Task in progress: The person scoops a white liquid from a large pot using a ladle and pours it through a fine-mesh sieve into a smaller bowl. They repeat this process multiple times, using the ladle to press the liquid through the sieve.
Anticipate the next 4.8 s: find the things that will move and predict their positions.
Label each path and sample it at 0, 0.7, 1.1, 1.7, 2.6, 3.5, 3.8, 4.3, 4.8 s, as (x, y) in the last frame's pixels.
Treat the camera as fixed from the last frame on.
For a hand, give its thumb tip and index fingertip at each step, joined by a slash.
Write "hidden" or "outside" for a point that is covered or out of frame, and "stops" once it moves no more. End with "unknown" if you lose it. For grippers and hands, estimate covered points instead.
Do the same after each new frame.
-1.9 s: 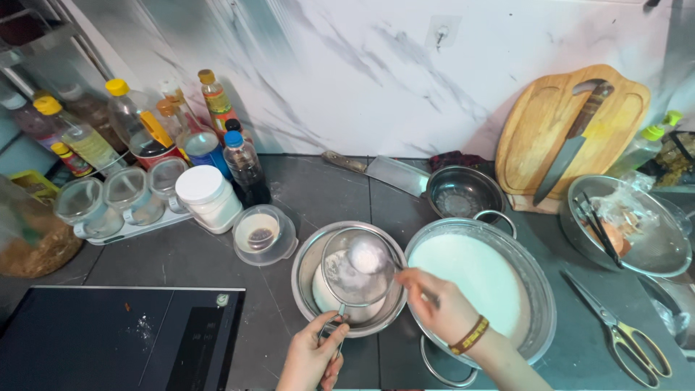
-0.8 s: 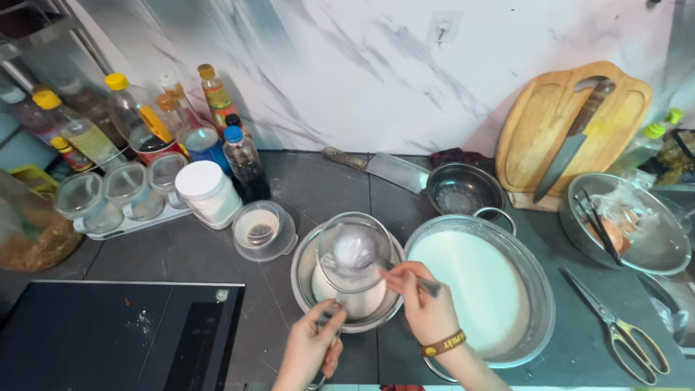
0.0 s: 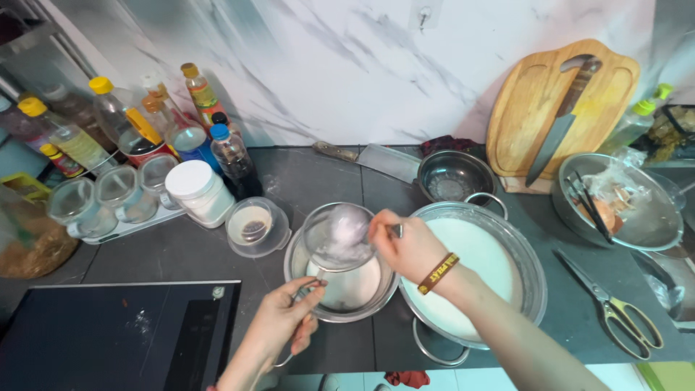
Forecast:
fine-mesh metal sieve: (336, 249) (339, 253) (343, 257) (342, 266) (341, 264) (351, 264) (350, 266) (346, 277) (343, 277)
metal ladle: (349, 226) (352, 240) (360, 239) (471, 263) (464, 237) (439, 307) (449, 278) (354, 252) (341, 256)
left hand: (323, 289)/(327, 284) (323, 297)/(328, 292) (334, 304)/(334, 294) (332, 318)/(333, 310) (332, 314)/(334, 308) (341, 313)/(343, 308) (340, 316)/(339, 306) stops
right hand: (382, 227)/(375, 235) (393, 229)/(385, 241) (397, 235)/(394, 237) (541, 296)/(524, 294) (494, 250)/(476, 254) (511, 323)/(494, 327) (531, 294)/(510, 300) (410, 283)/(390, 278) (396, 273)/(384, 283)

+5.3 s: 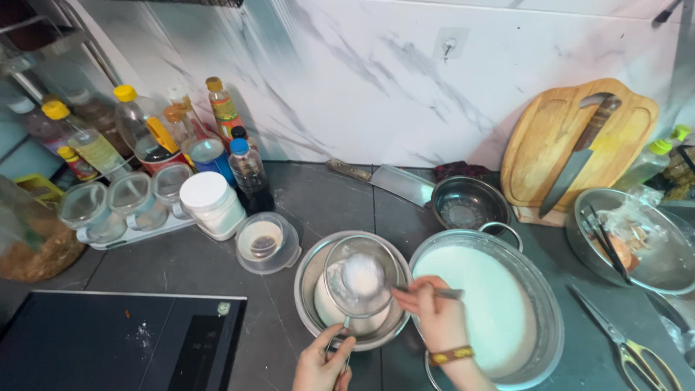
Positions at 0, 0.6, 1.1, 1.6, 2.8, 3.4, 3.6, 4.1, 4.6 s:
fine-mesh metal sieve: (356, 295) (353, 287) (355, 287) (365, 292) (369, 295) (371, 297) (364, 299) (356, 295) (345, 267)
metal ladle: (362, 275) (365, 278) (348, 274) (372, 268) (374, 271) (378, 275) (374, 291) (351, 270) (354, 243)
left hand: (352, 337)/(349, 325) (345, 329)/(344, 319) (347, 326)/(349, 315) (359, 336)/(358, 320) (361, 340)/(361, 329) (363, 345)/(363, 333) (355, 344)/(353, 330) (351, 342)/(350, 329) (331, 318)/(334, 308)
right hand: (424, 283)/(410, 289) (430, 281)/(418, 288) (405, 266)/(396, 278) (425, 264)/(414, 275) (423, 271)/(413, 282) (434, 273)/(422, 282) (433, 280)/(419, 296) (407, 288)/(396, 297) (422, 316)/(399, 302)

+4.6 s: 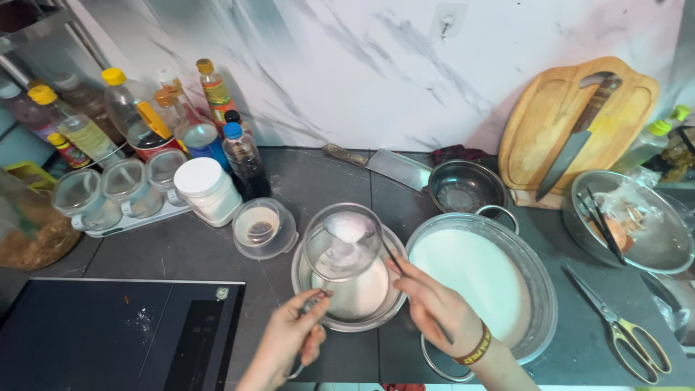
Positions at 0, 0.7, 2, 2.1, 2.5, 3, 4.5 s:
fine-mesh metal sieve: (341, 252) (347, 253) (349, 270) (350, 269) (353, 264) (349, 262) (352, 267)
metal ladle: (349, 228) (361, 226) (360, 255) (366, 254) (364, 237) (365, 241) (385, 258)
left hand: (327, 302)/(331, 293) (328, 302)/(329, 292) (341, 317)/(341, 305) (339, 315)/(336, 304) (340, 315)/(337, 300) (338, 312)/(339, 305) (348, 316)/(347, 309)
right hand: (416, 298)/(393, 285) (430, 302)/(408, 288) (410, 307)/(395, 296) (415, 307)/(401, 299) (409, 321)/(394, 289) (420, 313)/(402, 287) (455, 311)/(438, 305)

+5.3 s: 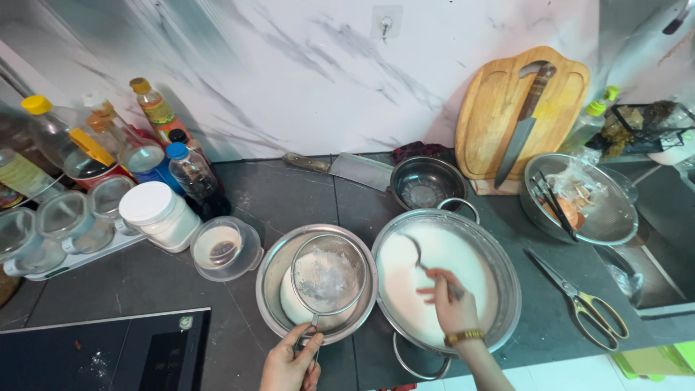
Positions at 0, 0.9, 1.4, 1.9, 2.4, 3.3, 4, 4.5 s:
fine-mesh metal sieve: (327, 281) (331, 281) (324, 292) (331, 291) (319, 283) (313, 278) (312, 285) (320, 287)
metal ladle: (406, 251) (421, 279) (336, 272) (338, 266) (309, 273) (307, 264) (321, 277) (314, 267)
left hand: (321, 331)/(321, 328) (324, 333)/(324, 327) (324, 333)/(327, 328) (325, 340)/(323, 328) (314, 327)/(315, 317) (299, 320)/(304, 315) (298, 333)/(302, 321) (311, 333)/(309, 323)
right hand: (440, 274)/(427, 276) (491, 292)/(469, 297) (391, 301)/(374, 291) (397, 282)/(385, 289) (374, 276)/(366, 286) (363, 241)/(352, 256) (382, 256)/(373, 269) (372, 275)/(359, 287)

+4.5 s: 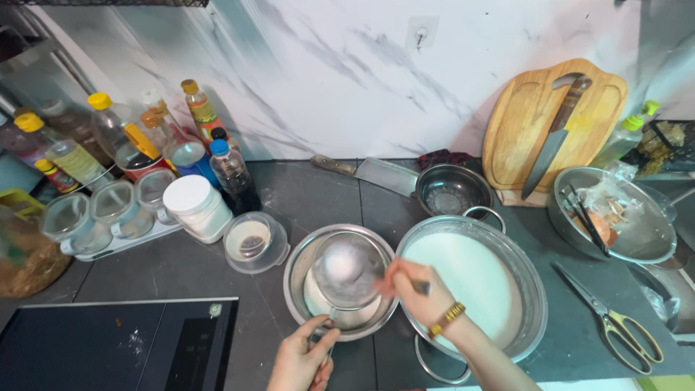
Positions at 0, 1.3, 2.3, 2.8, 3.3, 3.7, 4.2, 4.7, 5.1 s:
fine-mesh metal sieve: (346, 283) (342, 280) (344, 279) (349, 281) (351, 285) (355, 285) (346, 269) (353, 277) (355, 275)
metal ladle: (343, 263) (353, 267) (356, 266) (360, 256) (354, 273) (363, 263) (352, 278) (354, 247) (476, 254)
right hand: (399, 275)/(386, 285) (413, 341)/(380, 309) (401, 336)/(387, 322) (395, 315)/(390, 320) (406, 312)/(396, 323) (424, 285)/(418, 287) (412, 298)/(407, 314) (409, 304)/(399, 316) (524, 312)/(507, 316)

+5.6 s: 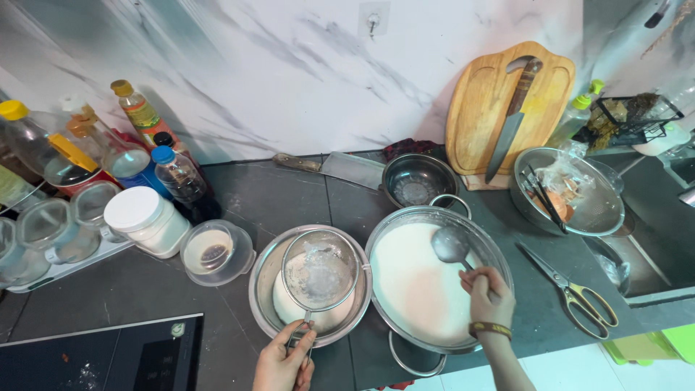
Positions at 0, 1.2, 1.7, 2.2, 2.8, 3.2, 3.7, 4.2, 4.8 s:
fine-mesh metal sieve: (319, 277) (319, 283) (321, 287) (316, 291) (317, 290) (320, 287) (310, 285) (320, 290) (321, 289)
metal ladle: (451, 244) (424, 313) (365, 266) (321, 268) (327, 272) (321, 259) (319, 271) (308, 272) (301, 271)
right hand: (480, 278)/(468, 278) (493, 322)/(485, 327) (440, 268)/(430, 283) (387, 297)/(380, 312) (382, 292)/(374, 305) (365, 291)/(355, 301) (374, 301)/(366, 314) (350, 316)/(353, 332) (342, 324)/(345, 340)

